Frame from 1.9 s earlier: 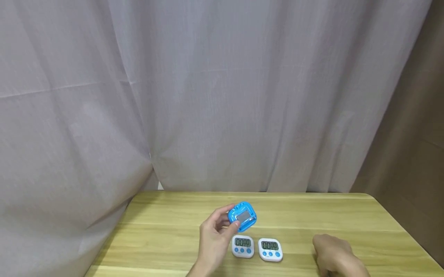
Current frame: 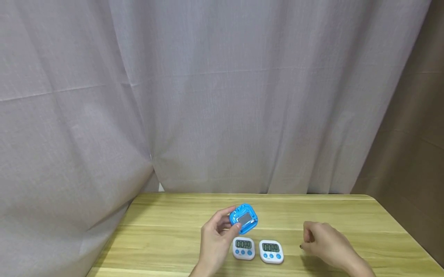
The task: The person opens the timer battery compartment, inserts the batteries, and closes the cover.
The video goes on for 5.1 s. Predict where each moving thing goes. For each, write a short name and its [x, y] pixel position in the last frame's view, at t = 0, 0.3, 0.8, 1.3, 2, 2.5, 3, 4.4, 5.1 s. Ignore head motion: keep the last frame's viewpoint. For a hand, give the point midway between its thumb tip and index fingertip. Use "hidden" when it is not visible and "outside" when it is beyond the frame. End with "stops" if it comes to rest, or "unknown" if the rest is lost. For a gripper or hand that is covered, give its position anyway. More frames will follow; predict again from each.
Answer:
blue digital timer: [244, 219] [244, 219] [245, 220] [247, 222] [250, 226] [252, 227] [254, 229] [258, 232] [258, 232]
black AAA battery: [302, 246] [297, 235] [294, 227] [287, 226] [273, 231] [270, 233] [268, 235] hidden [264, 240]
left hand: [246, 216] [246, 216] [247, 217] [250, 219] [253, 221] [255, 223] [257, 225] [260, 229] [260, 229]
right hand: [311, 243] [308, 234] [305, 227] [296, 227] [282, 232] [278, 233] [275, 237] [265, 246] [265, 228]

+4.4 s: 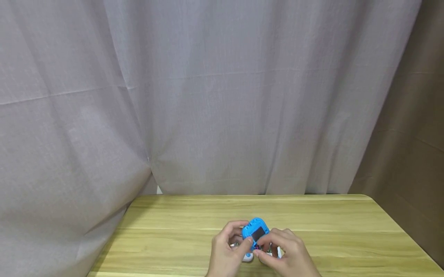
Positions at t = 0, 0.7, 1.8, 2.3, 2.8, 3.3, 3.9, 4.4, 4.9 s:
right hand: [263, 247] [263, 229] [264, 229] [263, 229] [263, 231] [263, 230] [263, 245] [274, 272] outside

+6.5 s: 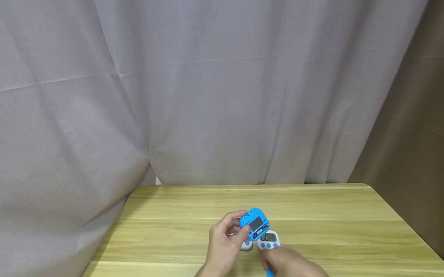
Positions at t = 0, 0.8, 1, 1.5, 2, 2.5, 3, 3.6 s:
blue battery cover: [269, 272] [263, 263] [261, 255] [261, 242] [263, 235] [263, 230] stops
right hand: [273, 276] [266, 263] [263, 248] [265, 234] [270, 230] [271, 224] [270, 221] [266, 219]

